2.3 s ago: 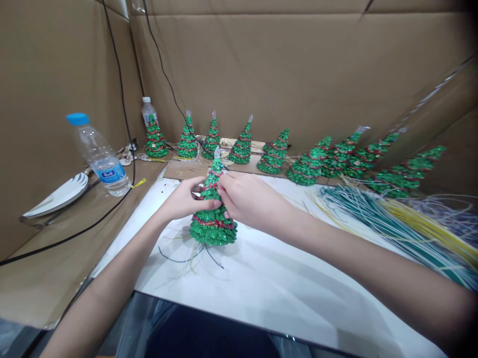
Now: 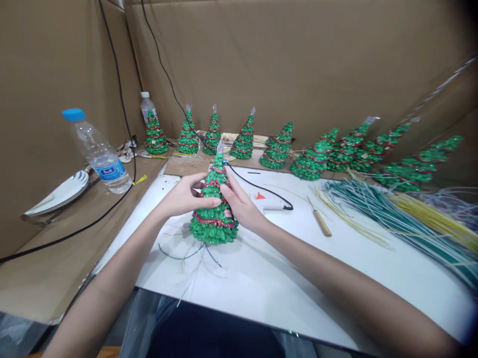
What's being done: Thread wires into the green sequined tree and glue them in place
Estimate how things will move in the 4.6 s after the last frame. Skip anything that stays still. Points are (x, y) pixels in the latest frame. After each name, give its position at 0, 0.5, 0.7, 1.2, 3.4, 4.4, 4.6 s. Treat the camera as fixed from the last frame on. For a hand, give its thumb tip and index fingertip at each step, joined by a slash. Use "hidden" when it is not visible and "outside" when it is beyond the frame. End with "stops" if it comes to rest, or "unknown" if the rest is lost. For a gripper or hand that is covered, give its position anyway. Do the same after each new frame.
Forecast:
green sequined tree with trailing wires: (214, 206) (214, 205) (214, 205) (214, 205) (181, 165) (188, 169) (192, 175)
left hand: (221, 202)/(222, 179) (222, 202)/(223, 181) (222, 202)/(223, 181) (222, 201)/(222, 181) (169, 148)/(186, 155) (172, 147)/(185, 153) (181, 154)/(189, 160)
right hand: (218, 185)/(215, 169) (216, 183)/(213, 167) (217, 183)/(213, 168) (217, 183)/(212, 168) (190, 173)/(178, 175) (192, 183)/(191, 190) (197, 193)/(201, 202)

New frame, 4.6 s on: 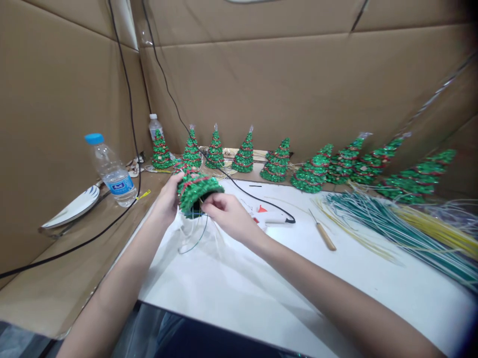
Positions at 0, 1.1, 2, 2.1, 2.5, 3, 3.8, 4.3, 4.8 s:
green sequined tree with trailing wires: (196, 190) (213, 211) (211, 210) (212, 211) (212, 211) (208, 209) (204, 206) (202, 218) (208, 230)
left hand: (186, 171)/(192, 176) (215, 204)/(208, 183) (208, 191)/(203, 185) (209, 191)/(204, 184) (210, 192)/(205, 186) (201, 190)/(200, 186) (195, 189)/(195, 189) (171, 206)/(176, 205) (156, 216)/(163, 214)
right hand: (200, 207)/(204, 216) (243, 280)/(233, 274) (245, 258)/(232, 256) (247, 256)/(229, 250) (225, 250)/(217, 253) (221, 240)/(217, 243) (227, 222)/(243, 241) (233, 218)/(244, 241) (244, 223)/(254, 243)

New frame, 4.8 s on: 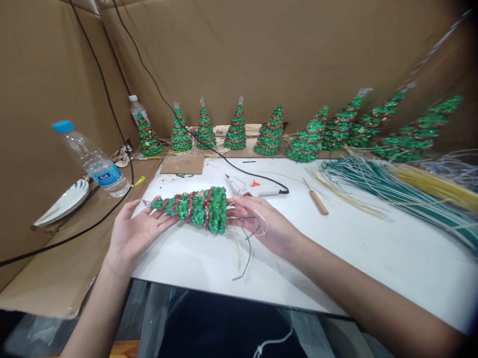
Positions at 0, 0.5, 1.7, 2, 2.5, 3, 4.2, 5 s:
green sequined tree with trailing wires: (198, 208) (213, 212) (231, 212) (233, 212) (232, 212) (235, 213) (237, 213) (239, 213)
left hand: (146, 201)/(153, 198) (165, 206)/(168, 201) (223, 229)/(226, 203) (218, 224)/(226, 199) (215, 215)/(226, 199) (215, 220)/(228, 199) (220, 221)/(230, 200) (226, 232)/(230, 200)
right hand: (230, 196)/(244, 215) (244, 196)/(263, 220) (267, 206)/(263, 213) (256, 198)/(255, 203) (243, 195)/(263, 207) (250, 199)/(272, 210) (259, 207)/(275, 213) (253, 204)/(256, 214)

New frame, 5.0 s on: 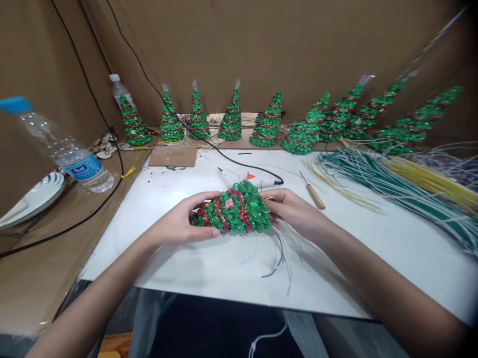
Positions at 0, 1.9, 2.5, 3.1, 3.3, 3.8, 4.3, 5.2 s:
green sequined tree with trailing wires: (235, 211) (214, 191) (214, 189) (211, 188) stops
white hot glue gun: (249, 181) (262, 199) (254, 192) (241, 183) (238, 182) (239, 182) (247, 189) (260, 194)
left hand: (221, 233)/(225, 195) (205, 214)/(205, 182) (208, 215)/(205, 182) (209, 215)/(209, 187) (209, 215)/(210, 190) (208, 214)/(209, 189) (209, 211)/(207, 188) (209, 210)/(207, 190)
right hand: (250, 200)/(253, 211) (262, 201)/(275, 201) (260, 199)/(282, 197) (255, 182)/(267, 182) (254, 179)/(268, 182) (254, 180)/(270, 185) (257, 189)/(274, 188) (264, 191)/(285, 191)

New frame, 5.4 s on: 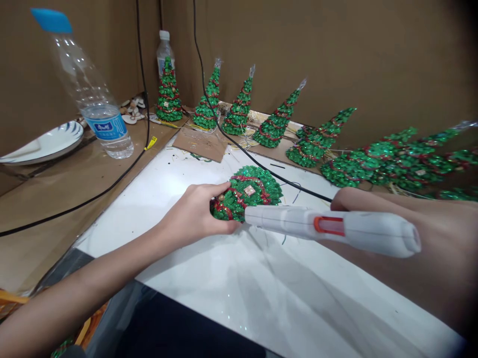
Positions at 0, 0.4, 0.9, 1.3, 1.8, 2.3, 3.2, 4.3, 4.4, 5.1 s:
green sequined tree with trailing wires: (246, 194) (245, 193) (246, 193) (246, 193) (247, 194) (246, 194) (234, 193) (229, 188) (228, 188) (233, 194)
white hot glue gun: (330, 237) (331, 243) (331, 242) (331, 242) (335, 252) (330, 232) (381, 200) (314, 204) (314, 204) (306, 208)
left hand: (240, 222)/(241, 198) (240, 223)/(241, 200) (239, 223)/(241, 198) (237, 223)/(241, 196) (235, 222)/(240, 197) (235, 222)/(241, 194) (240, 209)/(232, 180) (231, 187)/(220, 196) (230, 187)/(220, 195) (237, 206)/(226, 182)

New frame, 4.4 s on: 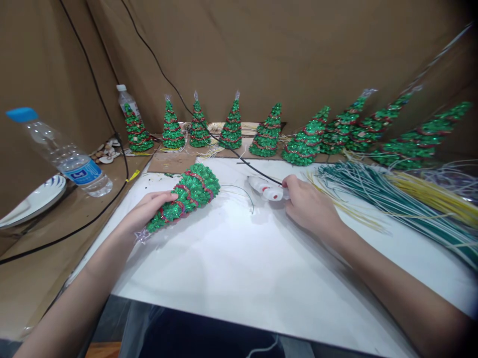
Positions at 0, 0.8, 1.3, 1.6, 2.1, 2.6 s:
green sequined tree with trailing wires: (187, 196) (193, 200) (195, 201) (200, 205) (198, 206) (192, 206)
left hand: (184, 195)/(184, 204) (191, 208)/(190, 191) (191, 213)/(189, 191) (195, 223)/(191, 192) (193, 222)/(191, 193) (188, 221)/(188, 192)
right hand: (294, 197)/(283, 189) (287, 199)/(276, 188) (297, 190)/(292, 180) (316, 193)/(316, 189) (316, 204)/(326, 213) (348, 207)/(347, 209)

